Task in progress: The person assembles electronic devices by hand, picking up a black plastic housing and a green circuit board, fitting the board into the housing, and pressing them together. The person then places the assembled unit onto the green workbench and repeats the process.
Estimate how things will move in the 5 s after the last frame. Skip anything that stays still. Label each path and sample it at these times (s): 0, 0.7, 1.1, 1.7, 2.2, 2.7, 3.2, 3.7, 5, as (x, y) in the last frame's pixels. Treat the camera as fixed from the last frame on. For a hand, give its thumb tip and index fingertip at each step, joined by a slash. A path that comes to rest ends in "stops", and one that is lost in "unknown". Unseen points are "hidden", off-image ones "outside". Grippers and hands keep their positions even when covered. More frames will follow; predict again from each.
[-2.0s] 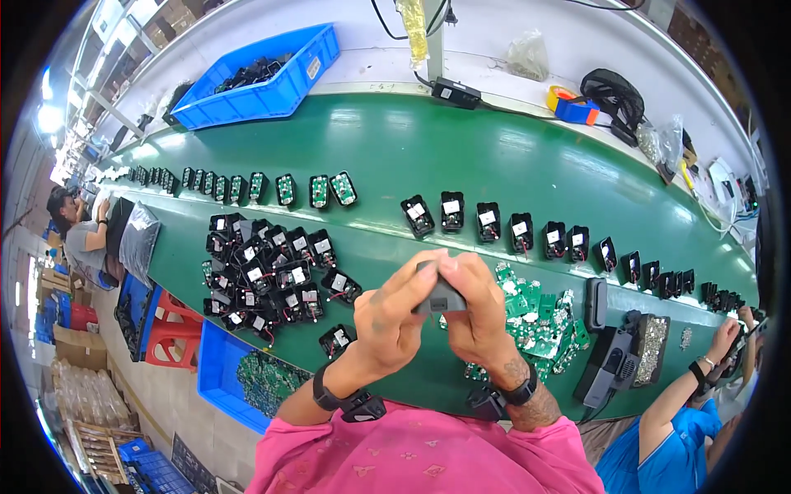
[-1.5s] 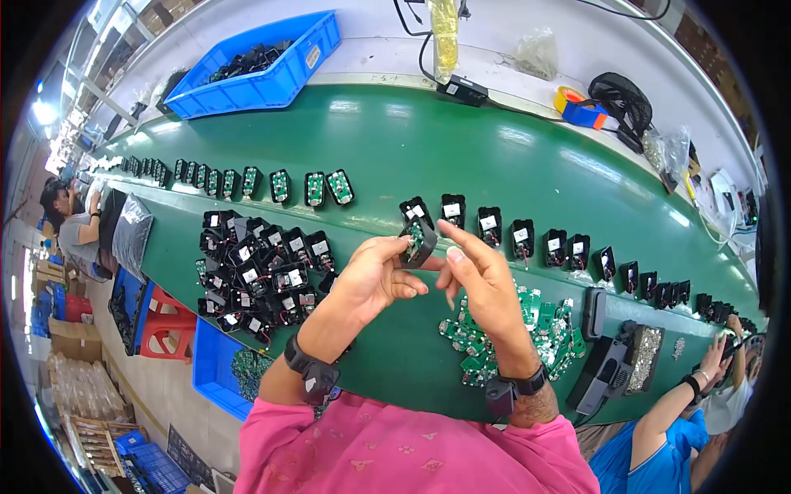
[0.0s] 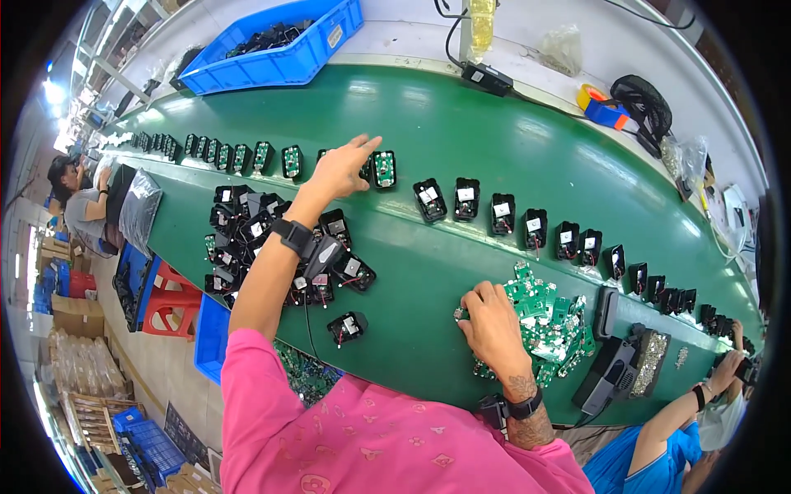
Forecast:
black housing with green circuit board: (363, 167) (347, 170) (336, 172) stops
black plastic housing: (429, 200) (429, 200) (433, 200) (449, 317) (428, 328) (420, 324) (427, 321) (432, 323) (434, 308)
green circuit board: hidden hidden (483, 297) (448, 348) (458, 326) (479, 326) (457, 332) (445, 328) (440, 322)
left hand: (361, 183)/(378, 137) (367, 195)/(365, 136) (441, 226)/(428, 177) (442, 336)/(442, 315) (434, 335)/(438, 328) (428, 332)/(430, 327) (441, 331)/(443, 324) (440, 332)/(442, 305) (433, 329)/(428, 292)
right hand: (466, 323)/(468, 307) (469, 320)/(476, 306) (485, 299)/(498, 294) (451, 341)/(452, 312) (472, 323)/(476, 308) (491, 313)/(481, 296) (459, 336)/(462, 311) (449, 343)/(456, 321) (448, 337)/(453, 336)

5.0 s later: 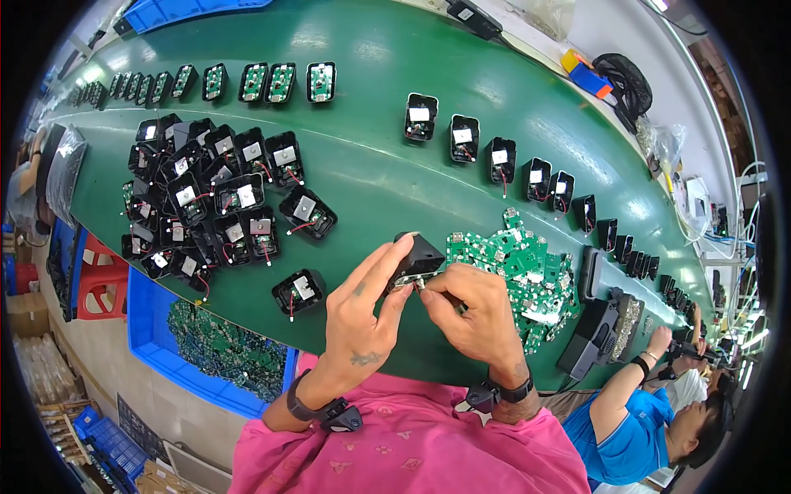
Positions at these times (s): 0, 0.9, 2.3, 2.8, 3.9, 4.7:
black plastic housing: (417, 258) (420, 267) (421, 274) (424, 276) (348, 100) (375, 102)
black plastic housing: (420, 117) (420, 117) (420, 117) (420, 117) (420, 117) (452, 256)
green circuit board: (417, 278) (427, 278) (421, 280) (424, 278) (348, 100) (375, 101)
left hand: (407, 288)/(403, 238) (412, 291)/(417, 238) (408, 273)/(406, 244) (412, 266)/(405, 245) (342, 90)/(349, 77) (431, 276)/(444, 230)
right hand: (427, 297)/(433, 295) (444, 274)/(445, 269) (430, 280)/(438, 285) (428, 269)/(428, 237) (455, 267)/(462, 232) (487, 262)/(473, 251)

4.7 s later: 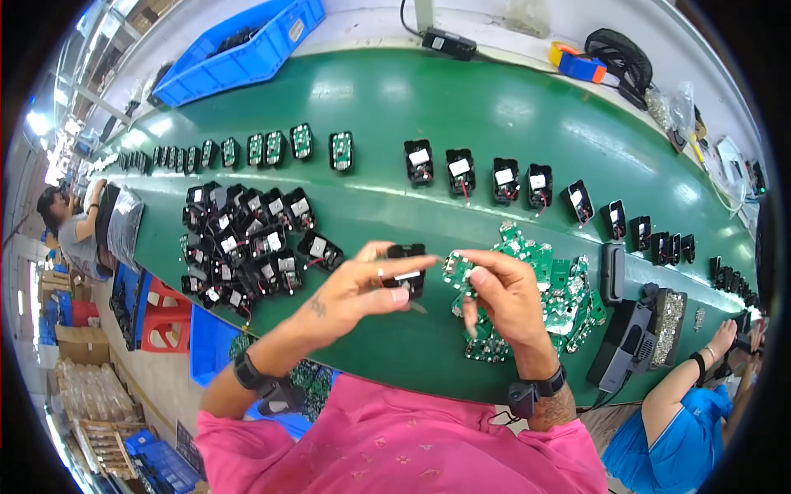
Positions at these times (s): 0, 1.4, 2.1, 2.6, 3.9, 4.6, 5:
black plastic housing: (405, 269) (403, 288) (405, 289) (411, 292) (424, 295) (415, 298) (410, 295)
green circuit board: (460, 273) (416, 313) (421, 307) (422, 309) (428, 301) (418, 299) (419, 297)
left hand: (401, 290)/(421, 250) (420, 325)/(393, 262) (422, 329)/(401, 264) (421, 324)/(407, 266) (437, 313)/(424, 272) (422, 311)/(410, 266) (417, 310)/(403, 266)
right hand: (467, 274)/(455, 266) (425, 309)/(434, 287) (430, 301)/(443, 283) (429, 313)/(421, 293) (437, 292)/(440, 285) (440, 295)/(438, 279) (434, 305)/(439, 298)

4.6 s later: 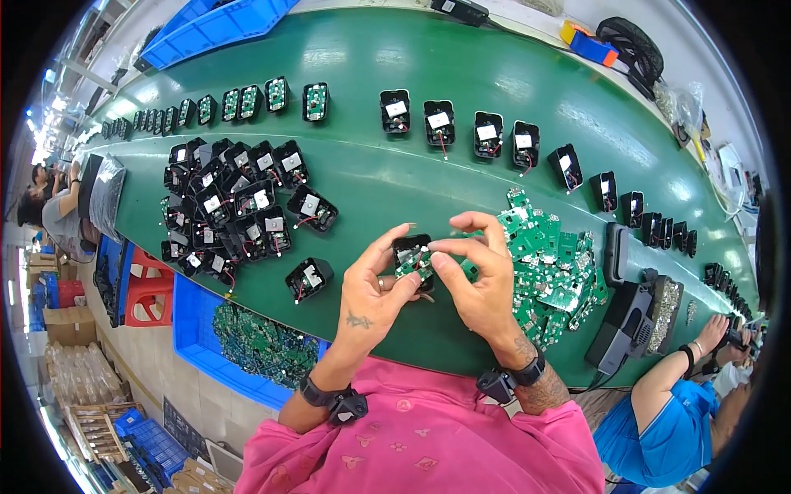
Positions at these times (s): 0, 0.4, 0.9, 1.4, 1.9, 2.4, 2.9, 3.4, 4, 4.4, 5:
black plastic housing: (413, 259) (409, 256) (410, 263) (415, 268) (404, 263) (410, 267) (417, 253) (431, 261) (433, 269) (426, 264) (337, 105)
green circuit board: (414, 262) (416, 260) (414, 274) (417, 280) (412, 272) (425, 272) (435, 278) (434, 272) (433, 269) (426, 262) (336, 105)
left hand: (418, 276)/(407, 226) (412, 275)/(399, 225) (404, 289)/(409, 234) (407, 294)/(419, 240) (401, 286)/(407, 237) (415, 301)/(410, 238) (418, 271)/(421, 228) (418, 278)/(424, 230) (423, 259)/(427, 237) (411, 249)/(416, 228) (329, 95)/(329, 84)
right hand: (438, 259)/(437, 241) (432, 269)/(438, 262) (430, 287)/(436, 284) (433, 294)/(439, 289) (423, 283)/(429, 278) (440, 267)/(440, 271) (442, 269)/(460, 294) (441, 266)/(454, 286) (438, 264)/(436, 229) (432, 263)/(433, 225) (479, 241)/(485, 229)

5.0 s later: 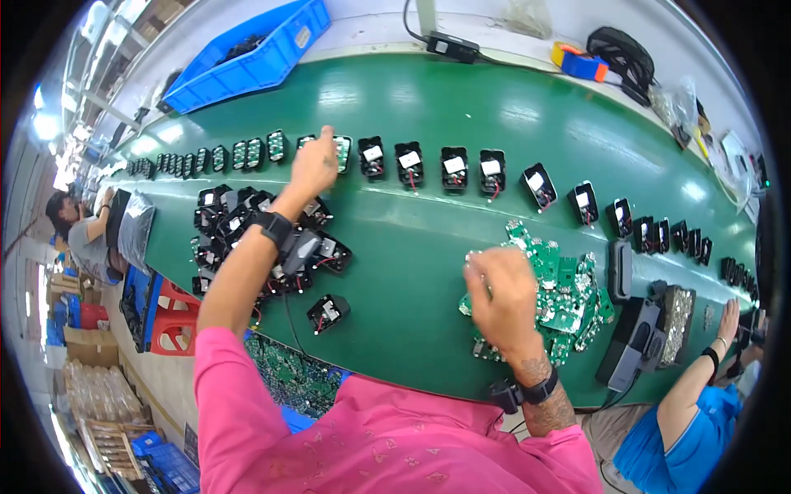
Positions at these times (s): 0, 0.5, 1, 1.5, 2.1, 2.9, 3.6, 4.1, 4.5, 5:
black plastic housing: (372, 157) (366, 157) (403, 292) (422, 287) (422, 283) (435, 282) (449, 274) (457, 277) (446, 273) (455, 281)
green circuit board: hidden hidden (474, 266) (480, 311) (458, 290) (477, 281) (455, 288) (459, 290) (453, 290) (459, 299)
left hand: (334, 145)/(333, 134) (364, 190)/(361, 141) (398, 325)/(405, 274) (428, 311)/(441, 294) (440, 314)/(445, 295) (447, 302)/(450, 292) (455, 304)/(438, 246) (458, 303)/(450, 255) (447, 300)/(440, 252) (452, 309)/(458, 262)
right hand: (470, 272)/(475, 260) (485, 275)/(492, 253) (470, 282)/(481, 237) (485, 289)/(487, 292) (469, 280)/(471, 291) (492, 268)/(489, 283) (467, 283)/(477, 286) (459, 302)/(456, 293) (470, 301)/(474, 300) (471, 310)/(474, 309)

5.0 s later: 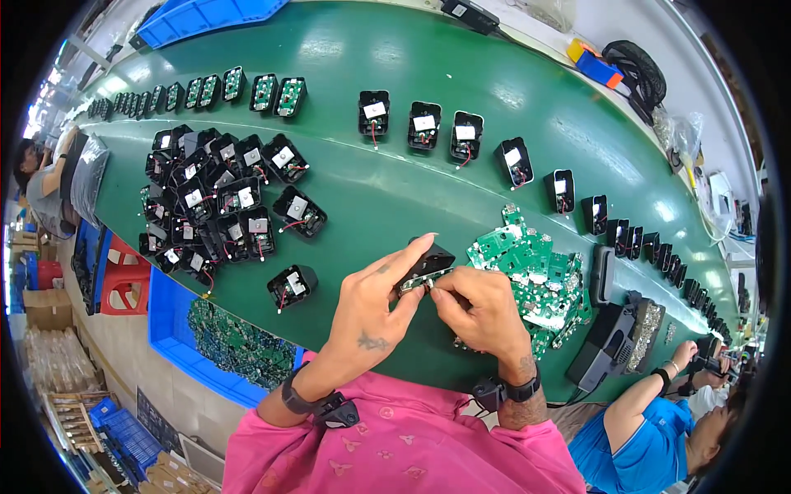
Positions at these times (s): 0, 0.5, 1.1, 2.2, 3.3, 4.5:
black plastic housing: (425, 263) (425, 254) (431, 255) (438, 253) (439, 262) (301, 107)
green circuit board: (424, 279) (426, 272) (434, 269) (449, 275) (439, 266) (302, 107)
left hand: (415, 289)/(429, 236) (411, 281)/(430, 236) (423, 289)/(427, 228) (424, 265)/(432, 226) (429, 256)/(427, 239) (300, 95)/(304, 83)
right hand: (437, 293)/(441, 292) (431, 284)/(433, 282) (457, 263)/(457, 257) (454, 277)/(462, 302) (445, 265)/(446, 228) (507, 242)/(511, 225)

